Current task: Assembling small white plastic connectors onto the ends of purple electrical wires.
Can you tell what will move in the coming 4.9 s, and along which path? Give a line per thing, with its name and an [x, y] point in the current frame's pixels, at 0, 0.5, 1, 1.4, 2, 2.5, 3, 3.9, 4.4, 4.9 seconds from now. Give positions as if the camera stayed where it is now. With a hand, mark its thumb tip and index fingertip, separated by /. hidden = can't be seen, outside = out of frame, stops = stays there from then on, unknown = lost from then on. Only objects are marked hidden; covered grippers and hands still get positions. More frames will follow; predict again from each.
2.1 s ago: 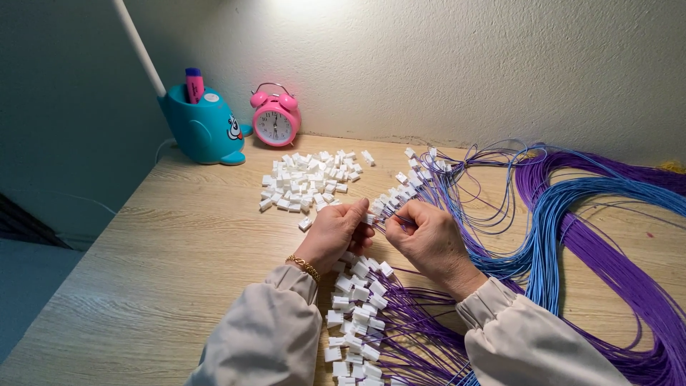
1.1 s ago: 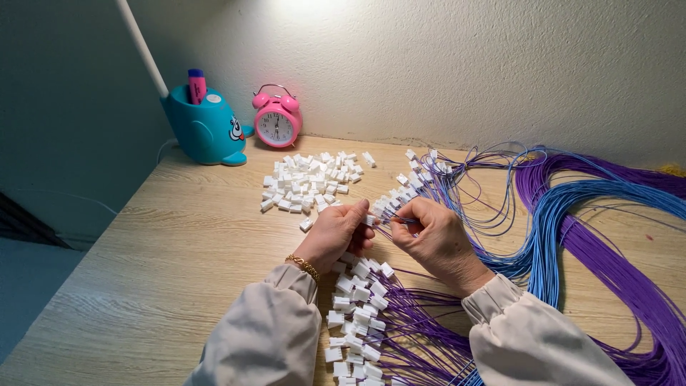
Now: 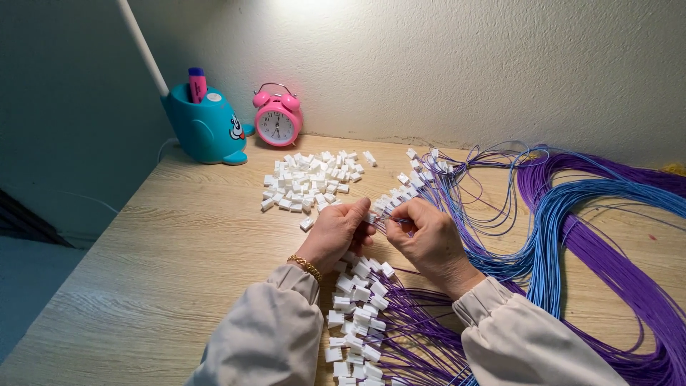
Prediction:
small bunch of purple wires with white connectors: [378, 271] [378, 271] [378, 271] [378, 271] [378, 271] [394, 290] [396, 296] [388, 293] [379, 273] [395, 271]
left hand: [370, 198]/[374, 217] [373, 210]/[380, 209] [374, 213]/[380, 211] [378, 215]/[381, 212] [382, 215]/[376, 217] [399, 289]/[400, 272] [388, 313]/[376, 304] [379, 313]/[370, 301] [406, 341]/[384, 312] [396, 303]/[372, 292]
right hand: [389, 223]/[391, 220] [391, 220]/[395, 220] [392, 221]/[396, 221] [387, 220]/[389, 219] [397, 242]/[398, 254] [409, 271]/[410, 269] [408, 270]/[408, 268] [416, 299]/[402, 270] [417, 261]/[404, 258] [411, 269]/[410, 266]

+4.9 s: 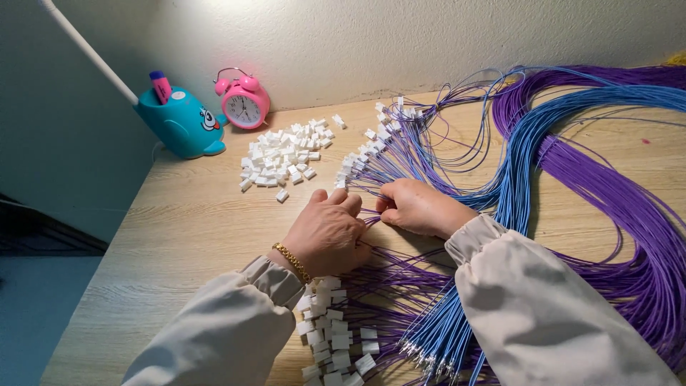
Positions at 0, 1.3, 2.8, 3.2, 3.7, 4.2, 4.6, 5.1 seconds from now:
small bunch of purple wires with white connectors: [370, 222] [343, 206] [339, 213] [349, 218] [347, 217] [341, 215] [336, 217] [336, 217]
bundle of blue and purple wires with white connectors: [390, 152] [390, 152] [390, 152] [386, 142] [385, 147] [396, 132] [374, 135] [374, 135]
left hand: [368, 250]/[347, 244] [336, 195]/[334, 183] [332, 194]/[330, 192] [336, 204]/[336, 202] [338, 201]/[335, 195] [335, 188]/[338, 179] [331, 184]/[339, 172] [338, 194]/[340, 173]
right hand: [385, 217]/[385, 215] [369, 196]/[369, 201] [355, 197]/[357, 197] [377, 171]/[379, 172] [375, 186]/[390, 168] [406, 151]/[415, 148] [351, 173]/[345, 170] [352, 174]/[354, 170]

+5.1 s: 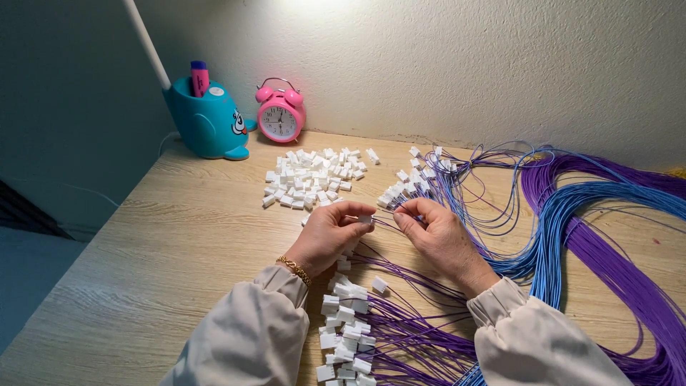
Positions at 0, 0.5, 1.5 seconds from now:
left hand: [369, 232]/[374, 212] [370, 227]/[372, 209] [369, 215]/[368, 200]

